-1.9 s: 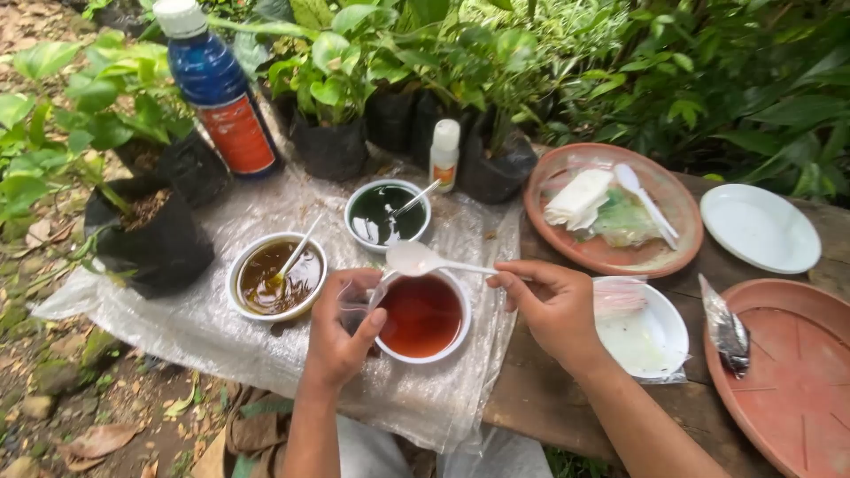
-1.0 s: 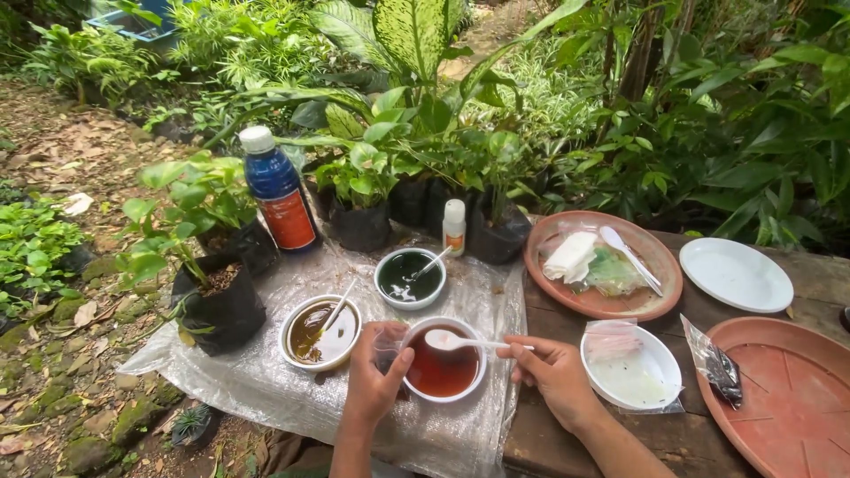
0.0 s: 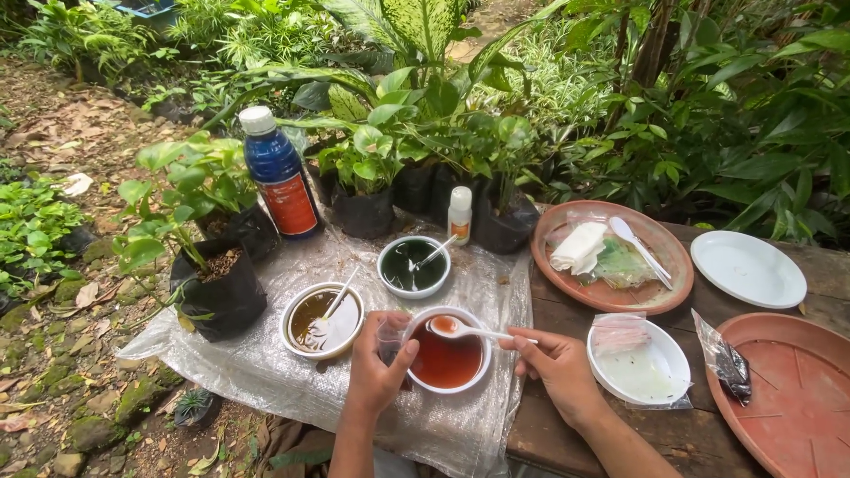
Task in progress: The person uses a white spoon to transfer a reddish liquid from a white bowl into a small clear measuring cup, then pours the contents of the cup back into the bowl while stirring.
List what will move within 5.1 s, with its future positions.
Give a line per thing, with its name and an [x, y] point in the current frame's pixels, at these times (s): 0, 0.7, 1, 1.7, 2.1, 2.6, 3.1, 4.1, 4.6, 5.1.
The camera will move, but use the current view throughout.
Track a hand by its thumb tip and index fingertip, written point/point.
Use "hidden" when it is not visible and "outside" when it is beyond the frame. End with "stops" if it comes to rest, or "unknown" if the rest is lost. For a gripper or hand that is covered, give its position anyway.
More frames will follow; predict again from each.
white plastic spoon: [474, 331] [474, 335] [474, 336] [466, 317] [438, 325] [423, 331] [465, 303] [489, 329] [460, 342] [490, 327]
right hand: [516, 338]/[506, 327] [520, 339]/[510, 329] [522, 339]/[511, 330] [519, 331]/[510, 316] [486, 342]/[479, 324] [475, 349]/[462, 333] [518, 286]/[505, 287] [533, 299]/[519, 314] [498, 314]/[487, 325] [532, 300]/[517, 313]

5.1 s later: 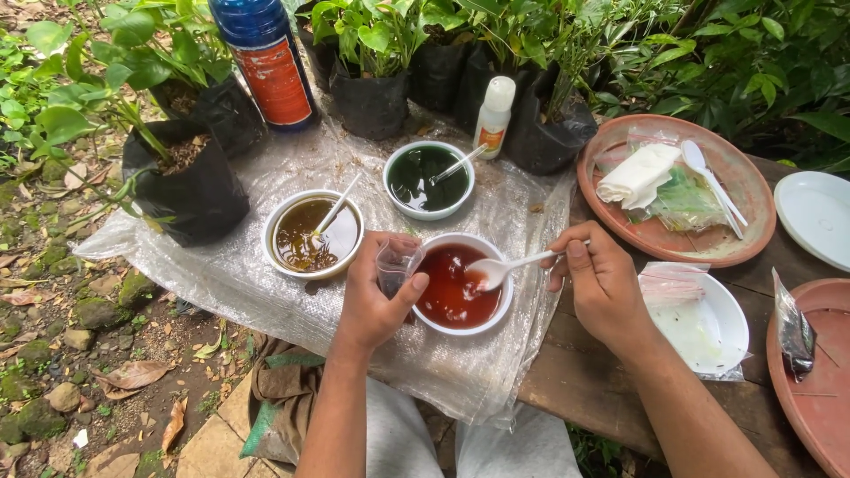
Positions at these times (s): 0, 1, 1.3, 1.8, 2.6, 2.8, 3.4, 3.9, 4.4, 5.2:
white plastic spoon: [515, 264] [480, 262] [480, 261] [481, 257] [490, 240] [478, 241] [444, 256] [498, 252] [483, 258] [485, 254]
right hand: [576, 237]/[553, 250] [533, 248]/[517, 249] [538, 247]/[520, 249] [542, 246]/[524, 246] [561, 237]/[542, 233] [554, 253]/[534, 238] [528, 276]/[507, 258] [576, 238]/[553, 241] [550, 241]/[530, 245] [551, 241]/[531, 242]

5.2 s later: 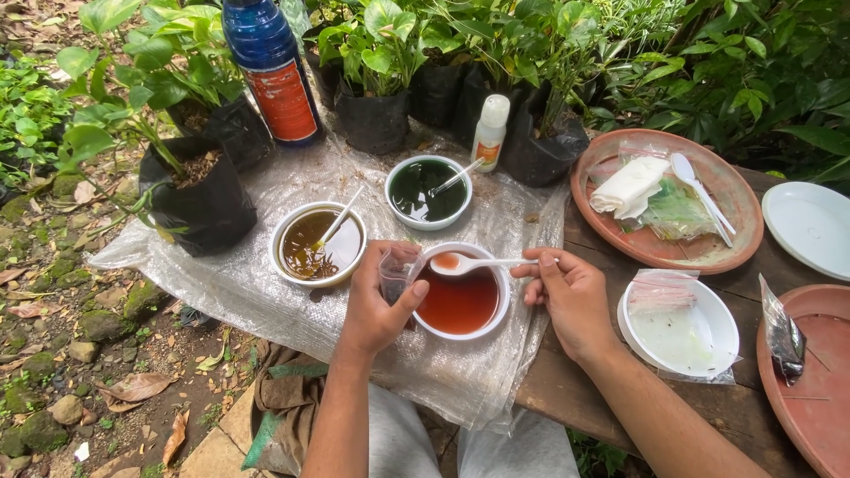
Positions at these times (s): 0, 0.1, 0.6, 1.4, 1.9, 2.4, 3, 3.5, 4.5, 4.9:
white plastic spoon: [482, 263] [482, 262] [489, 246] [453, 254] [485, 263] [482, 262] [481, 261] [482, 260] [446, 263] [479, 247]
right hand: [545, 251]/[526, 251] [546, 251]/[527, 251] [561, 245]/[538, 242] [530, 277]/[508, 258] [554, 244]/[532, 247] [544, 247]/[523, 250] [544, 247]/[522, 250] [547, 247]/[524, 250] [523, 290]/[501, 272] [562, 250]/[533, 241]

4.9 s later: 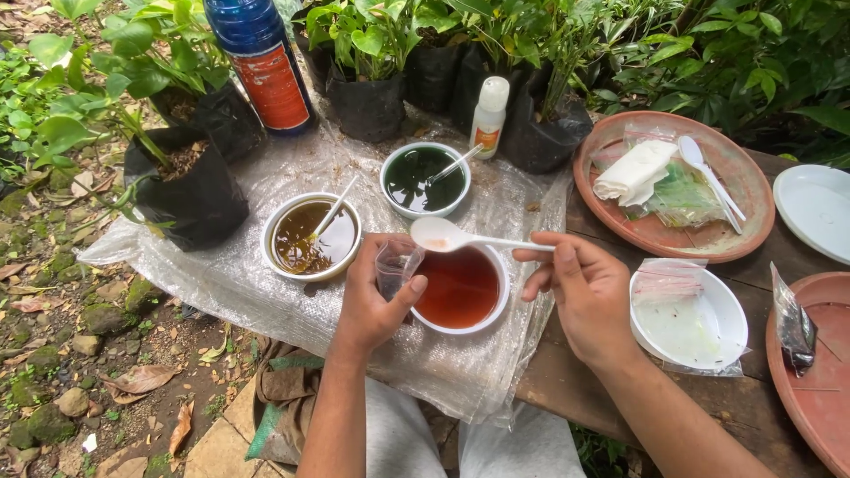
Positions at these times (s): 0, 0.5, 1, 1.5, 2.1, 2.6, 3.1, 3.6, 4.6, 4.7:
white plastic spoon: [477, 239] [484, 257] [480, 254] [479, 253] [476, 244] [456, 252] [437, 265] [489, 251] [483, 257] [483, 256]
right hand: [563, 242]/[533, 233] [552, 240]/[528, 244] [549, 242]/[523, 244] [548, 243]/[524, 245] [564, 244]/[535, 242] [542, 266]/[514, 254] [517, 290]/[491, 276] [570, 228]/[544, 235] [526, 251]/[525, 243] [526, 252]/[524, 244]

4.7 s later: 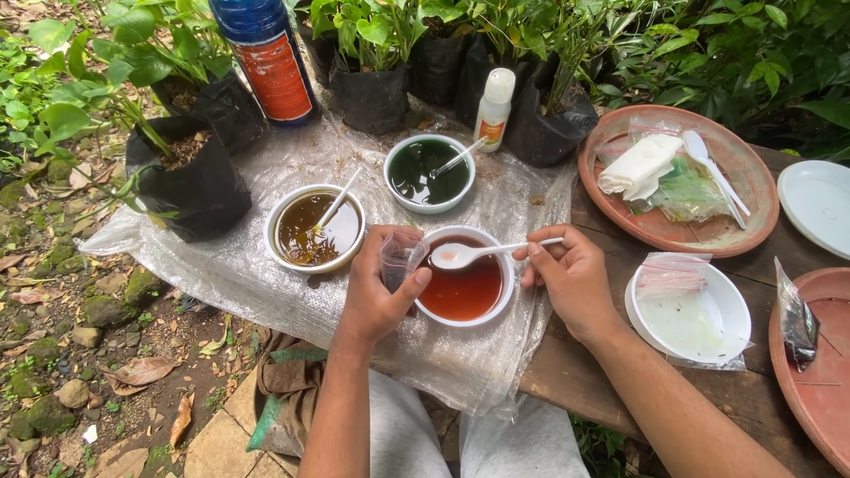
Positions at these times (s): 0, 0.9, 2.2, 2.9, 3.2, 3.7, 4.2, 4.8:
white plastic spoon: [487, 250] [486, 248] [496, 233] [473, 239] [468, 244] [447, 263] [490, 238] [488, 249]
right hand: [531, 246]/[528, 237] [533, 243]/[527, 234] [551, 234]/[548, 227] [537, 258]/[529, 249] [528, 263]/[519, 254] [514, 285]/[500, 284] [553, 240]/[542, 232] [538, 250]/[528, 240]

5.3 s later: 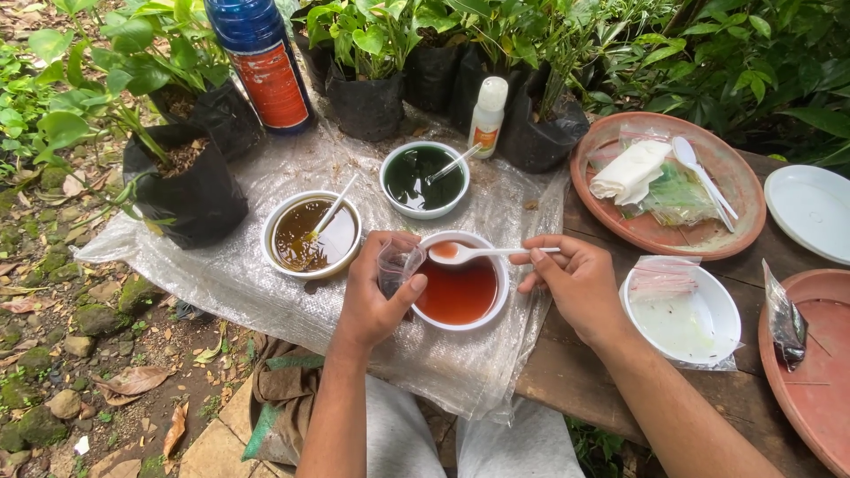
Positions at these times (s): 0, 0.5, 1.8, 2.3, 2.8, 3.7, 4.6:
white plastic spoon: [483, 252] [486, 245] [477, 233] [480, 261] [482, 253] [480, 234] [465, 240]

